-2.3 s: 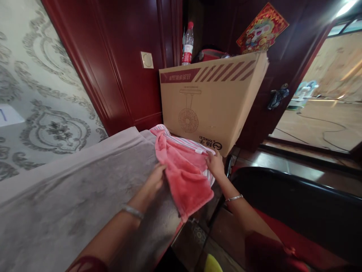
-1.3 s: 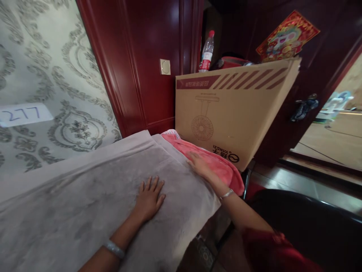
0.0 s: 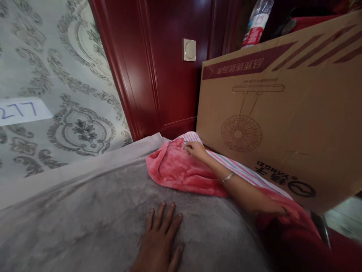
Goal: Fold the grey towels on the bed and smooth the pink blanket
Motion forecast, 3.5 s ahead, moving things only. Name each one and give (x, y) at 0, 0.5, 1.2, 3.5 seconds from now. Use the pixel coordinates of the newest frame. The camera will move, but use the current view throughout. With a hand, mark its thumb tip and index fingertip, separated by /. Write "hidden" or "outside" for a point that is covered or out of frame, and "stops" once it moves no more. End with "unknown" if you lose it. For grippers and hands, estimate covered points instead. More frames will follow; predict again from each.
pink blanket: (189, 174) (184, 174) hidden (234, 174)
left hand: (176, 244)/(184, 217) (179, 243)/(183, 220) (180, 241)/(184, 221) (178, 260)/(182, 232)

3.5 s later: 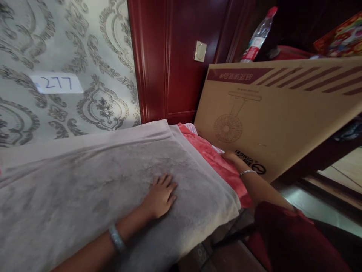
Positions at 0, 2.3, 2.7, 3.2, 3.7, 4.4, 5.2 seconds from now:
pink blanket: (218, 162) (131, 147) stops
grey towel: (107, 189) (107, 189) (107, 189) (121, 204) (123, 204) (116, 202) (120, 205)
left hand: (174, 197)/(178, 185) outside (55, 194)/(60, 182) (11, 174)/outside (6, 169)/outside (14, 163)/(5, 164) (30, 172)/(26, 173)

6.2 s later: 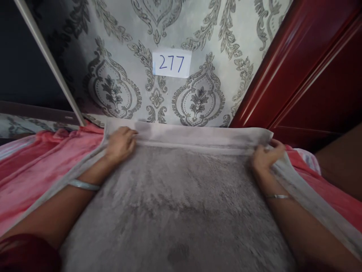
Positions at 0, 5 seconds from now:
grey towel: (181, 215) (182, 231)
left hand: (136, 137)/(139, 132) (92, 150)/(89, 156)
right hand: (257, 145)/(268, 138) (276, 168)/(278, 177)

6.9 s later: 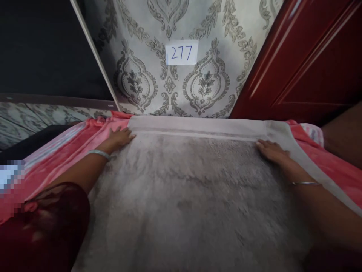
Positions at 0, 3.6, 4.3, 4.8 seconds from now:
grey towel: (189, 193) (183, 184) (188, 178) (188, 179)
left hand: (139, 135)/(136, 129) (158, 191)/(156, 172) (195, 175)/(195, 160) (193, 177)/(195, 161)
right hand: (254, 143)/(257, 141) outside/(353, 226) (320, 170)/(315, 172) (280, 144)/(280, 146)

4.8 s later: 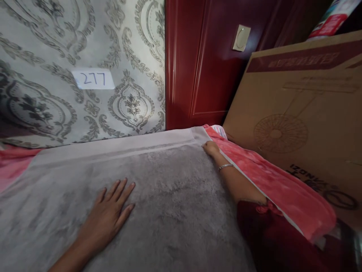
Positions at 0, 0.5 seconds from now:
right hand: (203, 146)/(205, 147) (198, 141)/(201, 144)

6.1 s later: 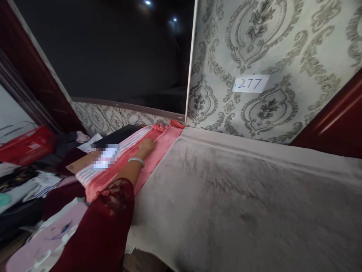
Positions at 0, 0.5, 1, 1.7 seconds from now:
pink blanket: (144, 157) (146, 154) (136, 159) (136, 159)
grey towel: (238, 204) (238, 204) (238, 204) (276, 222)
left hand: (155, 141)/(151, 143) (156, 139)/(153, 142) (167, 165)/(169, 156) (151, 198)/(153, 187)

